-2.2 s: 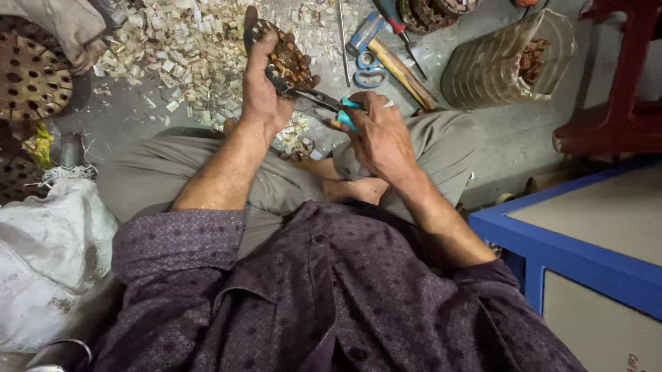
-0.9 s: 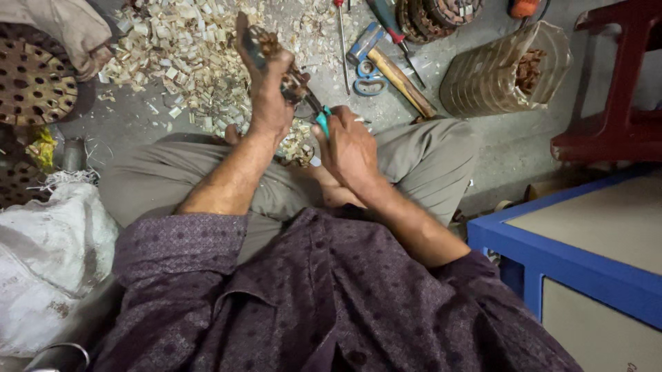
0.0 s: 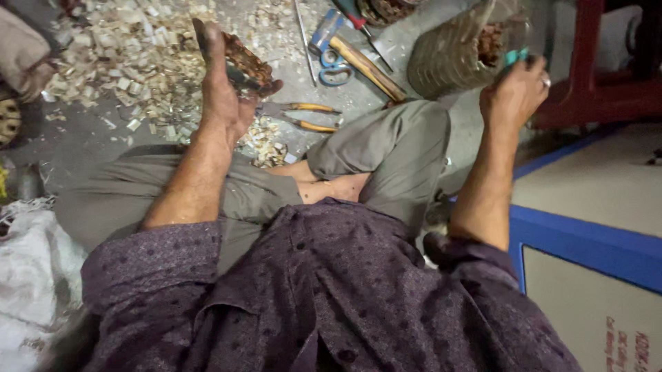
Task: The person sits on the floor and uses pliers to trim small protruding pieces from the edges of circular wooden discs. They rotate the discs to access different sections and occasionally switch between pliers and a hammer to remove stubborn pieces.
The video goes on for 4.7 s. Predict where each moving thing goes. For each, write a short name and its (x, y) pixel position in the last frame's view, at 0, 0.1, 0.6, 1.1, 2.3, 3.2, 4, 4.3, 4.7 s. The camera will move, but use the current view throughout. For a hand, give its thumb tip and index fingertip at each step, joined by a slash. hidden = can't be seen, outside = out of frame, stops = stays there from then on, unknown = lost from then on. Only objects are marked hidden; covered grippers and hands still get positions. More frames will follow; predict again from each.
round stator disc with copper windings: (238, 62) (241, 58) (236, 60) (237, 63) (254, 59) (243, 60) (241, 56) (239, 51) (231, 56)
teal-handled pliers: (514, 57) (507, 70) (308, 104) (297, 113) (309, 125) (373, 95) (302, 110) (297, 112) (290, 114)
left hand: (210, 41)/(238, 41) (201, 35)/(253, 40) (189, 38)/(241, 35) (207, 40)/(243, 36) (226, 47)/(261, 26) (224, 38)/(250, 44) (238, 53)/(253, 48) (245, 56)/(241, 32) (236, 53)/(211, 24)
right hand: (504, 86)/(516, 68) (506, 94)/(511, 82) (317, 126)/(318, 108) (304, 133)/(309, 121) (327, 111)/(315, 140) (372, 105)/(376, 82) (308, 132)/(309, 114) (301, 128)/(310, 118) (293, 132)/(301, 120)

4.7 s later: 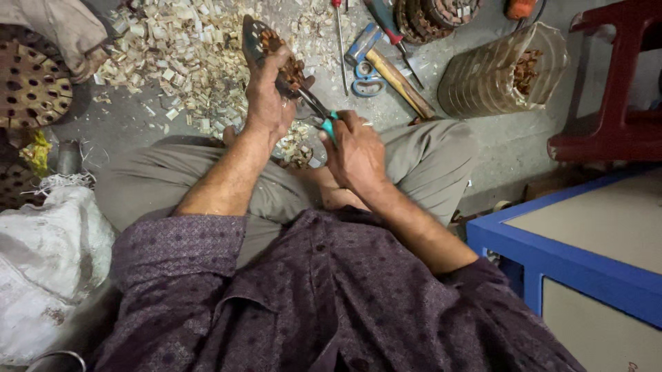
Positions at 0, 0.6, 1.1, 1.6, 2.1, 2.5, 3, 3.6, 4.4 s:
round stator disc with copper windings: (274, 57) (275, 60) (284, 57) (284, 64) (286, 51) (280, 63) stops
teal-handled pliers: (325, 119) (326, 119) (328, 123) (489, 88) (524, 99) (378, 100) (373, 103) stops
yellow-handled pliers: (331, 124) (331, 124) (331, 124) (331, 124) (331, 124) (331, 124) (320, 118) (315, 101) (313, 97)
left hand: (281, 55)/(260, 25) (281, 57)/(245, 28) (289, 57)/(295, 39) (254, 36)/(283, 43) (276, 36)/(256, 37) (287, 61)/(261, 57) (287, 74)/(281, 46) stops
right hand: (323, 136)/(333, 126) (323, 138)/(332, 125) (331, 119)/(326, 131) (466, 99)/(465, 93) (503, 106)/(519, 100) (371, 113)/(387, 100) (330, 130)/(334, 119) (314, 119)/(307, 108) (313, 112)/(309, 102)

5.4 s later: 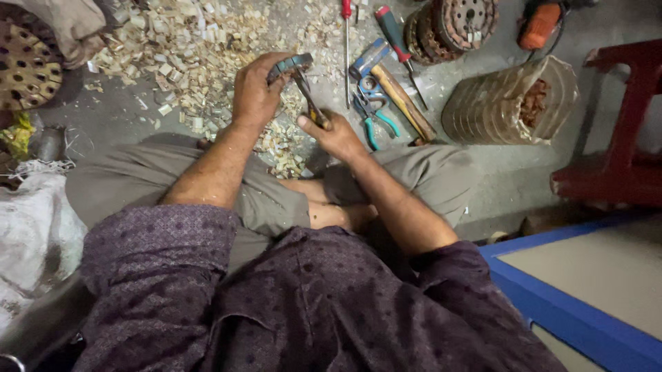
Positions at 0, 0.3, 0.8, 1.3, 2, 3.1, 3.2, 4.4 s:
right hand: (300, 119)/(320, 107) (292, 115)/(314, 116) (312, 115)/(323, 121) (311, 117)/(313, 108) (300, 112)/(317, 106) (315, 116)/(320, 116) (314, 116)/(320, 118) (313, 108)/(333, 114)

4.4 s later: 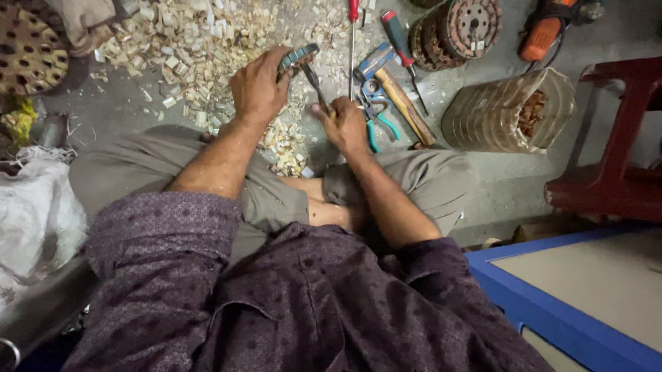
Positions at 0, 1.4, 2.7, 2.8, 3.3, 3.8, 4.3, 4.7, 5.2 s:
right hand: (316, 108)/(335, 114) (309, 108)/(325, 102) (316, 115)/(325, 118) (315, 112)/(327, 115) (301, 105)/(322, 107) (320, 112)/(332, 123) (320, 121)/(320, 118) (317, 112)/(325, 105) (308, 104)/(326, 109)

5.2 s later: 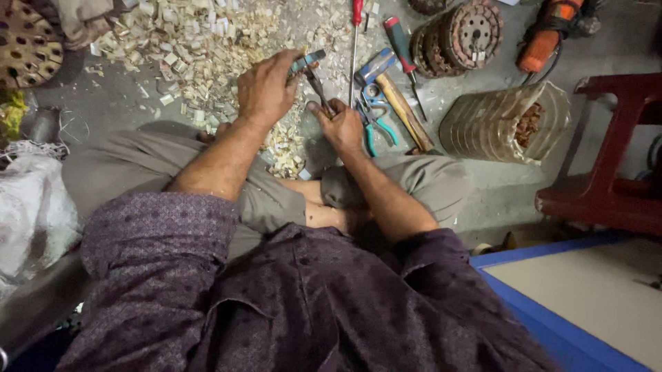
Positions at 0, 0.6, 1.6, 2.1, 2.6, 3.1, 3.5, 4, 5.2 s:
right hand: (310, 106)/(327, 111) (332, 115)/(340, 112) (320, 118)/(332, 117) (320, 118)/(334, 122) (299, 117)/(315, 124) (306, 113)/(325, 118) (318, 120)/(317, 112) (314, 118)/(320, 109) (317, 119)/(318, 117)

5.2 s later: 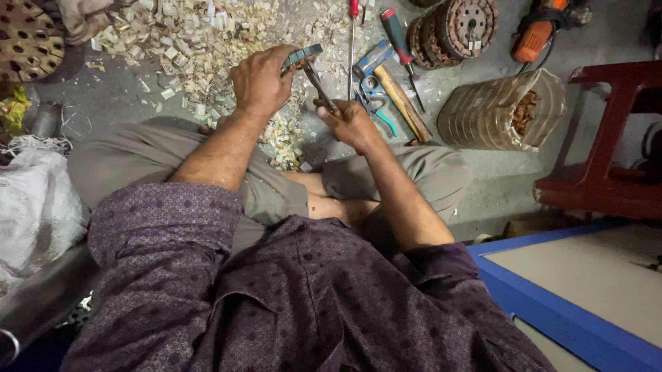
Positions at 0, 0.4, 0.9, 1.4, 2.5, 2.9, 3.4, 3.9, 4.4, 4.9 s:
right hand: (319, 113)/(319, 111) (317, 113)/(319, 106) (302, 105)/(324, 114) (320, 112)/(330, 116) (310, 113)/(327, 101) (304, 111)/(325, 109) (320, 118)/(318, 109) (314, 115)/(320, 108) (302, 105)/(323, 112) (316, 109)/(324, 111)

